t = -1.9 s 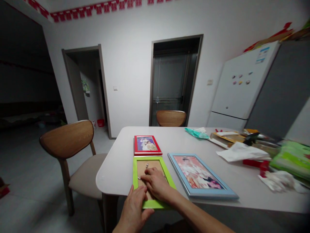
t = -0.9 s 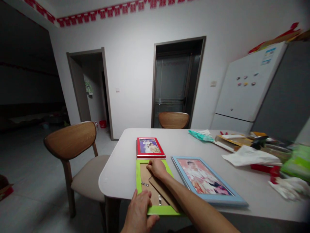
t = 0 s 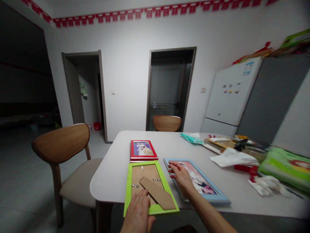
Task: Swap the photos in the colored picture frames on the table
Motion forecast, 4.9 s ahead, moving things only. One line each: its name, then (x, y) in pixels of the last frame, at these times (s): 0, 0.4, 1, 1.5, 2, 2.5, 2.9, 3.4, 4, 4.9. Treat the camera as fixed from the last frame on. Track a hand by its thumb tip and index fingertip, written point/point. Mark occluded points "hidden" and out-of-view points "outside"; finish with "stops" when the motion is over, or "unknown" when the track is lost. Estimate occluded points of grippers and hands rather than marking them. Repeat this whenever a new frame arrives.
green picture frame: (148, 186) (157, 176) (192, 175) stops
larger red picture frame: (143, 150) (143, 150) (143, 150) (143, 150) (144, 157) (138, 164) (132, 177) (142, 186) stops
larger brown backing board: hidden hidden hidden hidden hidden hidden (133, 175) (142, 185) stops
purple wedding photo with cream back: (143, 149) (143, 149) (143, 149) (143, 149) (144, 157) (138, 163) hidden hidden hidden hidden
left hand: (148, 219)/(153, 201) (162, 184)/(156, 177) (184, 198)/(181, 181) (143, 178)/(140, 169) (139, 182)/(138, 168) (134, 183)/(138, 169) (130, 182)/(123, 172) (129, 204)/(120, 190) (134, 214)/(130, 190) (137, 221)/(137, 209)
right hand: (169, 165)/(167, 164) (161, 179)/(157, 172) (205, 172)/(200, 166) (156, 166)/(153, 158) (149, 173)/(145, 167) (159, 174)/(159, 162) (136, 200)/(138, 173) (160, 218)/(147, 196) (156, 199)/(150, 189) (149, 200)/(141, 199)

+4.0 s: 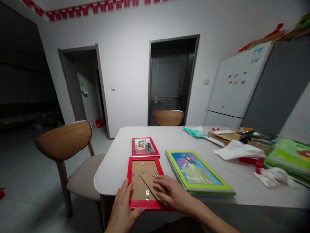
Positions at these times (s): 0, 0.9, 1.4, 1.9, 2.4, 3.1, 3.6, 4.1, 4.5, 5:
larger red picture frame: (147, 182) (147, 181) (147, 181) (147, 182) (147, 181) (147, 181) (151, 187) (150, 181) (150, 181) (150, 174)
larger brown backing board: (147, 181) (144, 180) (145, 180) (144, 180) (145, 180) (146, 179) (136, 172) (114, 178) (116, 180) (106, 180)
purple wedding photo with cream back: hidden hidden hidden hidden hidden hidden hidden (149, 180) (150, 179) (146, 168)
left hand: (138, 207)/(133, 184) (140, 213)/(140, 203) (141, 214)/(140, 203) (142, 216)/(140, 202) (142, 215)/(140, 202) (143, 213)/(143, 197) (131, 181)/(128, 171) (105, 181)/(105, 174) (112, 185)/(111, 176) (153, 186)/(155, 172)
right hand: (159, 193)/(153, 183) (152, 194)/(144, 193) (144, 182)/(140, 181) (140, 168)/(140, 170) (144, 165)/(143, 164) (154, 186)/(149, 174) (145, 178)/(141, 168) (162, 177)/(160, 171) (163, 172)/(161, 161) (159, 165)/(159, 150)

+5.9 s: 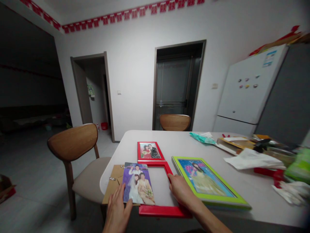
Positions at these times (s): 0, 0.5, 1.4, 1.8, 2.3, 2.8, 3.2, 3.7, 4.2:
larger brown backing board: (115, 183) (115, 183) (115, 183) (115, 183) (115, 183) (115, 183) (115, 183) (122, 177) (153, 184)
purple wedding photo with cream back: (138, 184) (138, 184) (142, 165) (152, 176) (160, 183) (160, 184) (158, 184) (158, 184) hidden
left hand: (128, 198)/(124, 184) (130, 207)/(130, 185) (138, 184)/(139, 171) (143, 183)/(138, 174) (154, 212)/(152, 195) (156, 218)/(156, 203) (126, 211)/(131, 187) (119, 200)/(119, 186) (157, 206)/(155, 192)
right hand: (173, 183)/(169, 180) (159, 184)/(154, 174) (149, 166)/(145, 160) (161, 173)/(156, 165) (168, 175)/(159, 169) (165, 174)/(167, 175) (148, 181)/(146, 175) (132, 194)/(128, 182) (173, 197)/(166, 189)

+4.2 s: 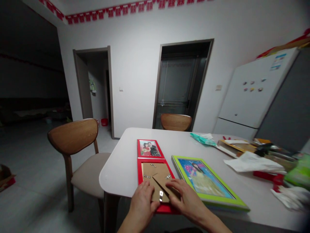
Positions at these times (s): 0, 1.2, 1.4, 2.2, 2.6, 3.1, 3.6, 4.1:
larger red picture frame: (158, 184) (155, 184) (155, 183) (155, 184) (155, 185) (155, 186) (156, 188) (156, 173)
left hand: (156, 203)/(155, 189) (151, 211)/(150, 193) (150, 211)/(150, 196) (149, 212)/(147, 189) (150, 216)/(147, 190) (150, 217)/(147, 192) (161, 228)/(160, 205) (160, 178)/(159, 174)
right hand: (172, 195)/(165, 186) (161, 196)/(155, 190) (164, 180)/(161, 178) (147, 178)/(144, 178) (145, 180)/(143, 182) (150, 164)/(151, 166) (154, 163)/(153, 168) (166, 173)/(162, 169)

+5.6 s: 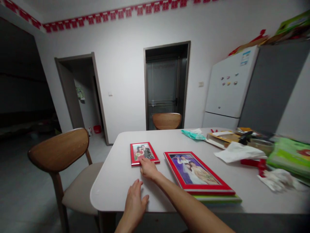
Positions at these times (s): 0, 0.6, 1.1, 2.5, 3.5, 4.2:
smaller red picture frame: (143, 153) (147, 182) (139, 175) (145, 188) stops
photo of couple in red dress and dark suit: (143, 152) (147, 181) hidden hidden hidden hidden
left hand: (144, 197)/(142, 182) (159, 216)/(158, 192) (141, 186)/(134, 174) (137, 215)/(135, 207) (138, 219)/(136, 209) (139, 220)/(135, 210)
right hand: (142, 169)/(139, 161) (162, 189)/(156, 183) (159, 178)/(155, 168) (142, 192)/(139, 192) (143, 170)/(141, 168) (158, 178)/(155, 179)

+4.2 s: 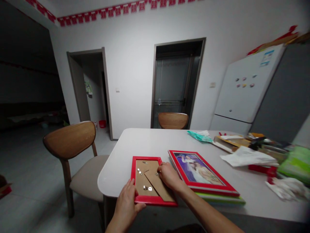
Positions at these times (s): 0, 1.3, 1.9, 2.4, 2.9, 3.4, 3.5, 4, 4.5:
smaller red picture frame: (150, 180) (151, 181) (151, 182) (150, 181) (154, 174) (150, 177) (151, 179) (154, 183) (154, 182)
smaller brown backing board: (150, 179) (150, 172) (128, 167) (116, 176) (113, 173) stops
photo of couple in red dress and dark suit: hidden hidden (151, 180) (150, 180) (150, 170) (133, 170) (128, 173) (134, 180) (133, 177)
left hand: (142, 206)/(139, 197) (143, 189)/(138, 175) (117, 165)/(117, 166) (105, 172)/(104, 171) (146, 185)/(143, 169) (128, 172)/(123, 160) (120, 176)/(114, 166) (120, 194)/(119, 182) (126, 197)/(135, 179)
right hand: (162, 172)/(159, 173) (158, 175)/(153, 165) (159, 170)/(156, 161) (167, 180)/(164, 170) (164, 167)/(165, 154) (166, 174)/(163, 160) (169, 178)/(164, 164) (167, 183)/(163, 172) (139, 175)/(136, 168)

